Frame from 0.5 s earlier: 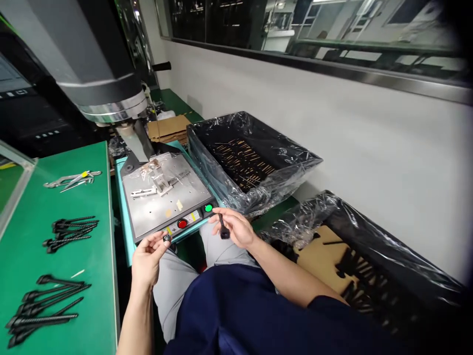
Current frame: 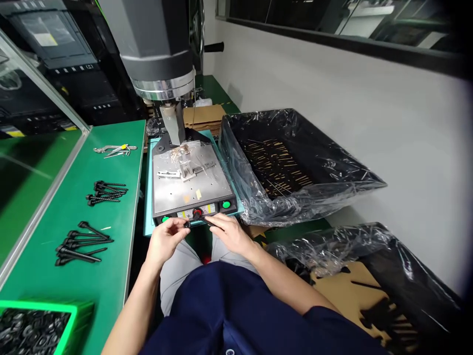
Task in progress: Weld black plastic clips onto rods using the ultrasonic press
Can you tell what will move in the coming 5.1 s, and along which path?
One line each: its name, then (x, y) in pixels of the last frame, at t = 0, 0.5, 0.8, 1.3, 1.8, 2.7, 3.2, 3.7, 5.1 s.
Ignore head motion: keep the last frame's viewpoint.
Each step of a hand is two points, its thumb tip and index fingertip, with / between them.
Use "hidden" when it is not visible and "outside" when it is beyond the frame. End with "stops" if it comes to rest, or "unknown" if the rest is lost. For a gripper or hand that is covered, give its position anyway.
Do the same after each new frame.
black plastic rod: (201, 223) (201, 228) (200, 227) (200, 227) (200, 216) (181, 166) stops
small black plastic clip: (186, 225) (194, 225) (195, 225) (197, 224) (199, 214) (180, 156) (181, 151) hidden hidden
left hand: (189, 230)/(185, 226) (194, 230)/(191, 226) (193, 230)/(191, 227) (194, 227)/(190, 223) (200, 219)/(197, 206) (179, 166)/(175, 159) (178, 163)/(174, 156) (179, 164)/(175, 157) (170, 190)/(166, 186)
right hand: (211, 227)/(204, 225) (210, 232)/(201, 226) (211, 231)/(202, 226) (209, 231)/(199, 227) (200, 218)/(194, 210) (183, 161)/(182, 155) (178, 154)/(179, 148) (179, 150)/(178, 150) (216, 197)/(212, 194)

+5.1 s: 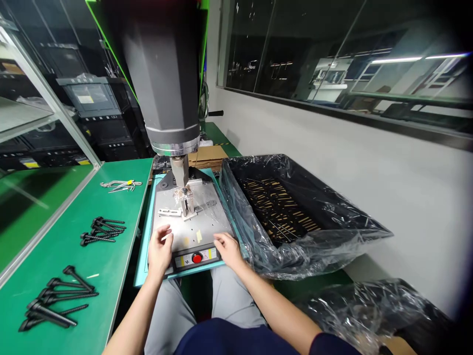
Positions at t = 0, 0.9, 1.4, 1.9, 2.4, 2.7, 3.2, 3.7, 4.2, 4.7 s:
black plastic rod: (186, 203) (186, 203) (186, 203) (186, 203) (184, 204) (184, 201) (187, 208) (186, 232) (165, 251) (102, 269)
small black plastic clip: hidden hidden hidden hidden hidden hidden (189, 195) (188, 217) (163, 246) (88, 262)
left hand: (171, 232)/(167, 227) (161, 266)/(150, 250) (160, 265)/(150, 251) (180, 229)/(167, 215) (188, 210)/(173, 195) unknown
right hand: (218, 240)/(214, 236) (231, 251)/(238, 240) (232, 252)/(237, 240) (210, 236)/(207, 230) (190, 213)/(187, 200) (185, 198)/(186, 188) (185, 199)/(189, 198) (185, 221)/(188, 217) (160, 257)/(162, 244) (170, 254)/(169, 239)

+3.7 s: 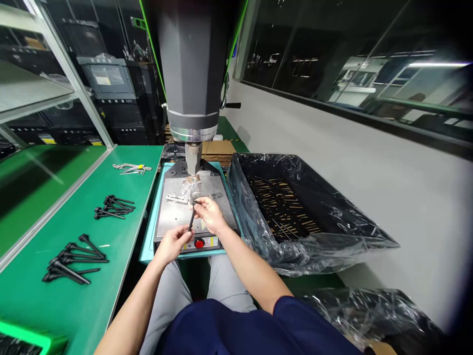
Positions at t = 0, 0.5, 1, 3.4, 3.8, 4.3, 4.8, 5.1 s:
black plastic rod: (193, 216) (173, 230) (116, 239) (93, 246) stops
black plastic rod: hidden hidden hidden (290, 204) (237, 218) (210, 243) (207, 245) (207, 252)
small black plastic clip: (197, 202) (172, 225) (104, 230) (84, 237) stops
small black plastic clip: hidden hidden hidden (83, 278) (140, 239) (180, 225) (189, 236) (189, 242)
left hand: (191, 231)/(193, 227) (180, 238)/(183, 238) (135, 248)/(134, 246) (93, 277)/(86, 272) (145, 243)/(142, 234) (183, 233)/(181, 219) (189, 243)/(190, 232) (188, 247)/(190, 238)
right hand: (194, 205)/(196, 202) (168, 234)/(171, 224) (177, 234)/(176, 221) (283, 200)/(289, 199) (251, 207)/(253, 198) (202, 229)/(203, 215) (192, 242)/(194, 231) (193, 244)/(194, 237)

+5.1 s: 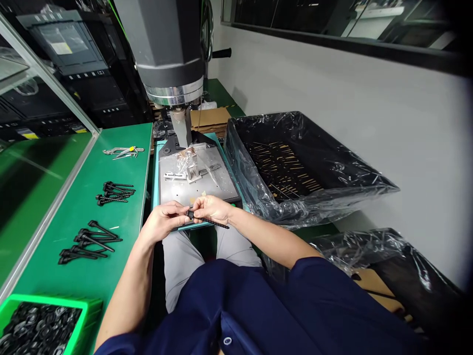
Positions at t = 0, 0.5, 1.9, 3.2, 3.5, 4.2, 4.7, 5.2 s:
black plastic rod: (209, 221) (208, 223) (190, 170) (190, 168) stops
small black plastic clip: (190, 214) (190, 218) (191, 162) hidden hidden hidden hidden hidden
left hand: (189, 219)/(191, 211) (192, 224)/(193, 221) (199, 175)/(190, 161) (195, 174)/(189, 162) (195, 174)/(188, 163) (195, 175)/(187, 163) (196, 176)/(185, 162) (167, 206)/(162, 201)
right hand: (194, 216)/(195, 210) (193, 222)/(196, 215) (194, 166)/(190, 158) (185, 155)/(187, 150) (189, 152)/(187, 148) (198, 172)/(193, 169) (205, 186)/(201, 179) (230, 204)/(226, 200)

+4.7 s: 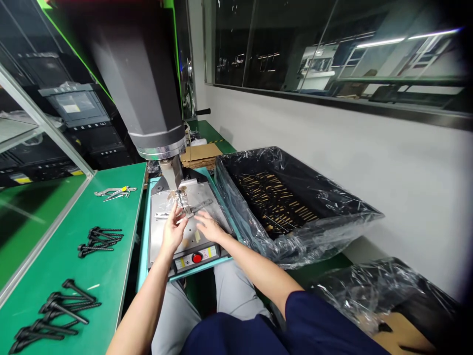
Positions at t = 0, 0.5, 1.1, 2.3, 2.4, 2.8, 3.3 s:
left hand: (187, 217)/(176, 202) (157, 253)/(151, 247) (161, 266)/(149, 255) (159, 251)/(151, 243) (168, 241)/(157, 229) (184, 215)/(170, 201) (180, 205)/(168, 191)
right hand: (197, 225)/(193, 217) (224, 244)/(221, 239) (230, 247)/(235, 233) (230, 244)/(231, 236) (221, 244)/(220, 237) (189, 223)/(185, 214) (177, 194)/(176, 190)

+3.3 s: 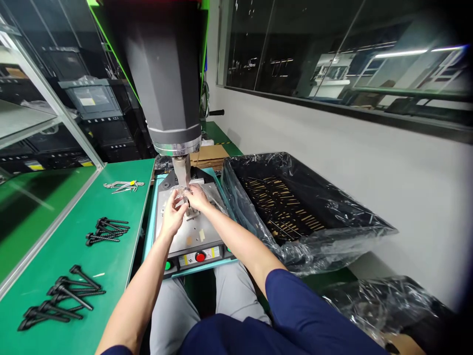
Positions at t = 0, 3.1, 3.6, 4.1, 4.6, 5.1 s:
black plastic rod: hidden hidden hidden hidden (278, 280) (197, 275)
small black plastic clip: hidden hidden hidden (109, 301) (164, 260) (185, 270)

